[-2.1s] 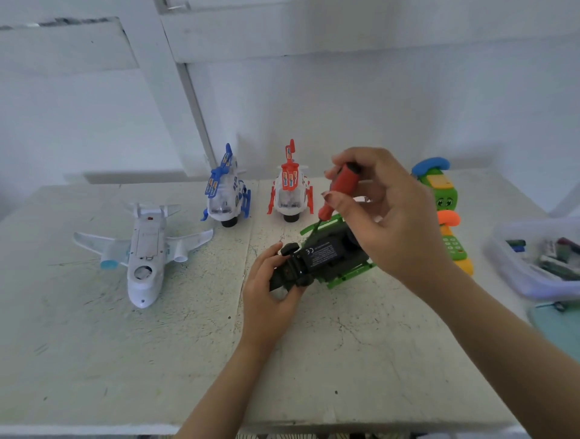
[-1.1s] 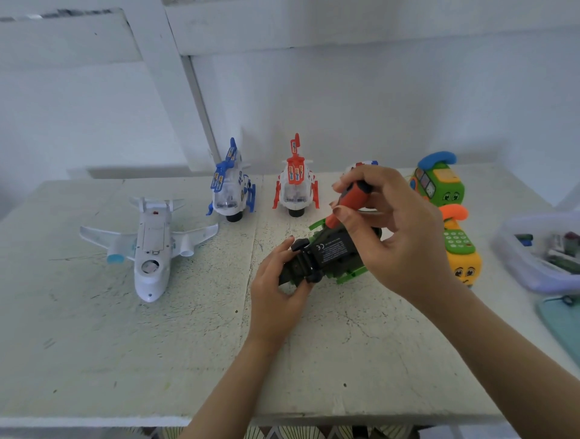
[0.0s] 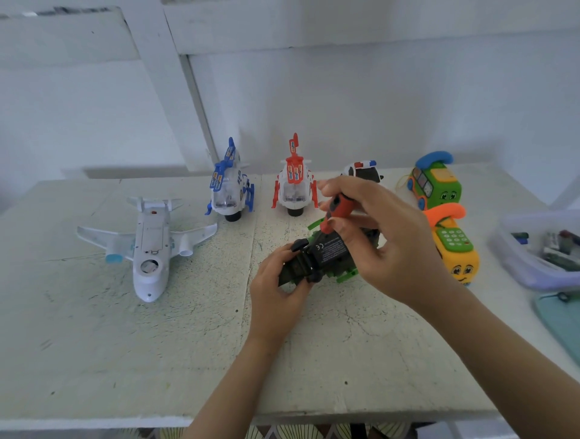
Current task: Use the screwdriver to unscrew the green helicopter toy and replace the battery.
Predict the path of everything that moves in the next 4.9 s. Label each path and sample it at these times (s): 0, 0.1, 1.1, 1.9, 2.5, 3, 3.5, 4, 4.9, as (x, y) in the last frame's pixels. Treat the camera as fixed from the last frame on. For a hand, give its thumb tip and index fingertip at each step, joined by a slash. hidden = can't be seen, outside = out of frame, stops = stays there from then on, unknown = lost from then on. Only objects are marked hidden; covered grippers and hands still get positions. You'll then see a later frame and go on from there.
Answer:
red-handled screwdriver: (333, 215) (332, 213) (338, 225) (332, 203) (324, 209) (321, 207) (321, 211) (323, 206) (325, 211)
right hand: (335, 218)/(323, 188) (330, 216)/(321, 188) (350, 202)/(353, 175) (331, 185)/(318, 164) (309, 183)/(311, 159) (299, 189)/(296, 163) (303, 180)/(303, 163) (305, 182)/(307, 156) (318, 183)/(315, 165)

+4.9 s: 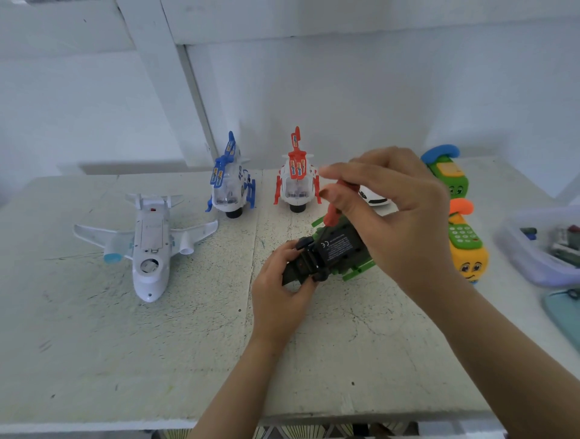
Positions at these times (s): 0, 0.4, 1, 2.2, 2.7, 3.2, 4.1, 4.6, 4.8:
green toy helicopter: (333, 250) (333, 250) (331, 247) (325, 239) (319, 238) (323, 239) (320, 240) stops
red-handled screwdriver: (334, 209) (340, 207) (346, 209) (366, 288) (387, 267) (372, 277) (381, 221) (367, 221) (358, 224)
left hand: (318, 272)/(305, 250) (319, 273)/(304, 251) (318, 271)/(301, 257) (313, 273)/(293, 265) (312, 271)/(292, 261) (313, 276)/(294, 265) (309, 270)/(291, 255) stops
right hand: (327, 180)/(325, 161) (329, 184)/(328, 164) (343, 199)/(333, 169) (360, 292)/(348, 282) (374, 263)/(377, 267) (369, 274)/(368, 282) (376, 219)/(394, 196) (365, 219)/(365, 200) (353, 222)/(351, 203)

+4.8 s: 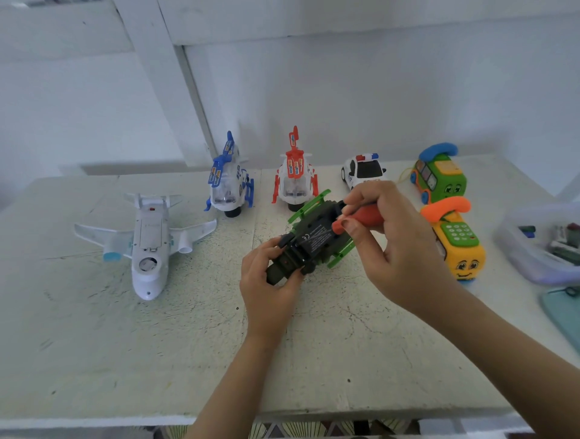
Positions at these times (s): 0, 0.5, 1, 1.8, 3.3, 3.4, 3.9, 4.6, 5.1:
red-handled screwdriver: (351, 222) (329, 211) (324, 216) (325, 206) (331, 211) (333, 210) (333, 207) stops
right hand: (346, 220)/(343, 201) (325, 217)/(317, 178) (322, 198)/(319, 165) (333, 186)/(320, 158) (327, 214)/(319, 185) (328, 211)/(319, 172) (330, 200)/(321, 162) (344, 173)/(336, 149) (335, 172)/(329, 144)

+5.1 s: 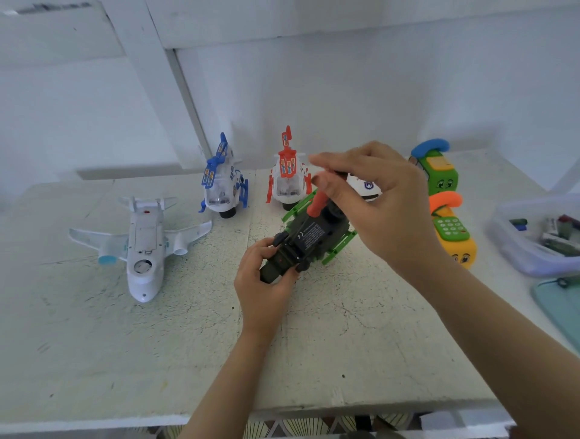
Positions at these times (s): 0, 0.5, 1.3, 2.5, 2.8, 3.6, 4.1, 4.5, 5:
red-handled screwdriver: (318, 203) (310, 201) (314, 197) (331, 217) (345, 260) (355, 264) (346, 276) (335, 290) (368, 218)
right hand: (320, 169)/(315, 142) (303, 173)/(300, 150) (300, 185)/(297, 157) (322, 222)/(321, 199) (340, 260)/(339, 267) (349, 266)/(355, 271) (340, 273)/(346, 285) (330, 299)/(330, 300) (363, 208)/(368, 203)

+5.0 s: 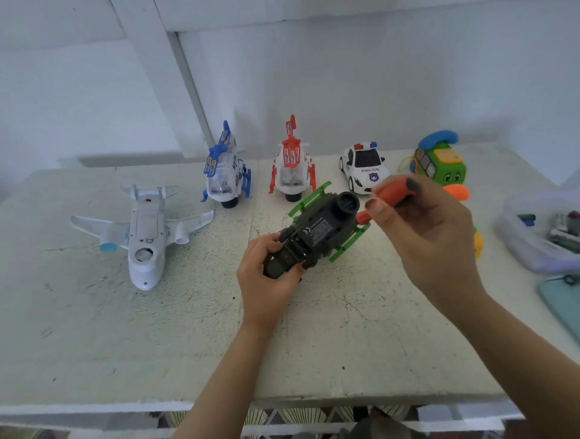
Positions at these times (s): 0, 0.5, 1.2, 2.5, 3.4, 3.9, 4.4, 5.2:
red-handled screwdriver: (373, 209) (347, 209) (346, 212) (334, 201) (333, 199) (329, 197) (333, 196) (348, 272)
right hand: (369, 198)/(374, 193) (338, 209)/(344, 184) (341, 207)/(348, 190) (349, 174)/(343, 150) (332, 170)/(328, 137) (330, 160)/(332, 119) (333, 179)/(322, 128) (344, 277)/(348, 278)

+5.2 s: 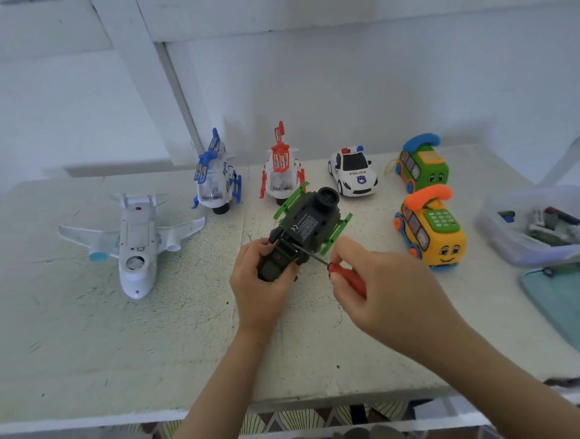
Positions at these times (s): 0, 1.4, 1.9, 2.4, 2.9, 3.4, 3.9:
green toy helicopter: (304, 228) (307, 229) (306, 231) (349, 185) (488, 137) outside (568, 159)
red-handled screwdriver: (338, 271) (373, 240) (383, 232) (457, 206) (574, 213) outside outside
left hand: (294, 264)/(276, 249) (307, 261)/(288, 250) (301, 262)/(291, 243) (334, 216)/(321, 188) (449, 162)/(456, 134) (547, 179)/(546, 149) (548, 187)/(534, 159)
right hand: (334, 276)/(339, 277) (367, 244)/(370, 247) (375, 232)/(378, 231) (464, 211)/(459, 210) outside/(565, 225) outside outside

